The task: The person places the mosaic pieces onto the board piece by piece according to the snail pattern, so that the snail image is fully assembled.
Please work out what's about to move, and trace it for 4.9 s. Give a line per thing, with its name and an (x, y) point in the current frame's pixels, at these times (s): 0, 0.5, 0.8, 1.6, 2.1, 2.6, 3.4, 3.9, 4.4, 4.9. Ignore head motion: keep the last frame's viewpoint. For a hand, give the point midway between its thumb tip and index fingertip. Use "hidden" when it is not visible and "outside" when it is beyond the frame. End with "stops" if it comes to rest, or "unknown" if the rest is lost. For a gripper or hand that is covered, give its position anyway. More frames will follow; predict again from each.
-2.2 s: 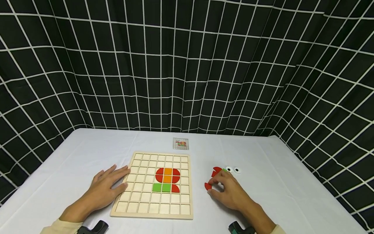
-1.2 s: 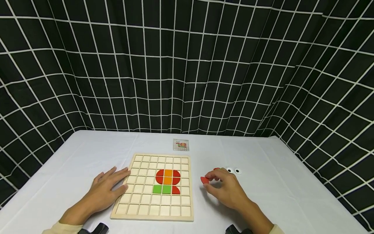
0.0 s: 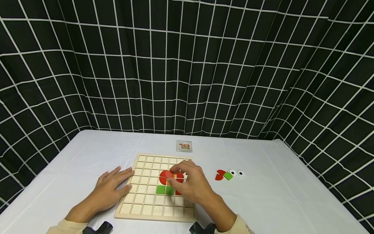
red quarter-circle tile: (169, 174) (155, 177) (151, 181) (151, 187) stops
right hand: (172, 177) (159, 179) (154, 183) (154, 189) (154, 189) (156, 186) (174, 174) (200, 171) (219, 170) (231, 173)

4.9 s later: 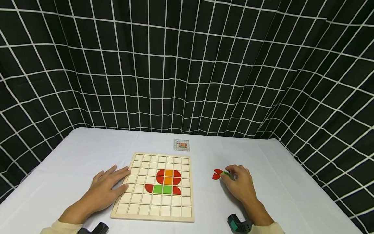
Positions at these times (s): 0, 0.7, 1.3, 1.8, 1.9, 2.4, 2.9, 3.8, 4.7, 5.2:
green square tile: (226, 174) (225, 175) (225, 173) (203, 163) (195, 161) (168, 157) (152, 167) (150, 177) stops
right hand: (228, 173) (229, 176) (230, 175) (207, 165) (199, 162) (171, 159) (155, 168) (153, 177) (154, 173) (175, 160)

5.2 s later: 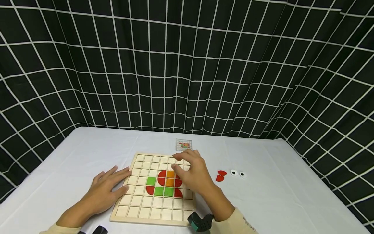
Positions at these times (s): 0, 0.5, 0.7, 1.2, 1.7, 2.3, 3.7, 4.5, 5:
red quarter-circle tile: (222, 173) (222, 173) (222, 173) (222, 173) (223, 173) (224, 173) (205, 162) (171, 162) (156, 165)
right hand: (176, 162) (211, 156) (220, 157) (229, 162) (225, 172) (226, 174) (206, 163) (171, 162) (157, 166)

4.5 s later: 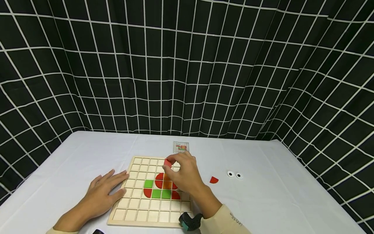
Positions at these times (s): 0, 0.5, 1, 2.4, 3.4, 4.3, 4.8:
red quarter-circle tile: (168, 164) (153, 167) (151, 172) (148, 176) stops
right hand: (168, 164) (154, 168) (152, 173) (153, 171) (194, 164) (214, 178) (213, 178)

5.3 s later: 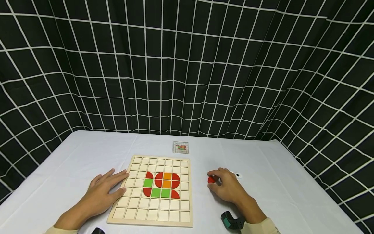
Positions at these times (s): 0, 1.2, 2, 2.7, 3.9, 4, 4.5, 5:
red quarter-circle tile: (211, 180) (205, 172) (172, 161) (143, 162) (140, 174) stops
right hand: (212, 180) (208, 173) (175, 161) (146, 161) (143, 173) (143, 173) (143, 172) (149, 161)

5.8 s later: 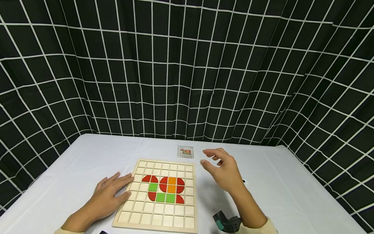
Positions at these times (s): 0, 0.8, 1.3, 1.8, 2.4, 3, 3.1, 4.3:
white eye tile with black pupil: (244, 181) (244, 181) (244, 181) (243, 180) (239, 170) (226, 162) (224, 160) (167, 158)
right hand: (205, 157) (242, 164) (247, 176) (246, 179) (242, 169) (227, 163) (225, 162) (169, 159)

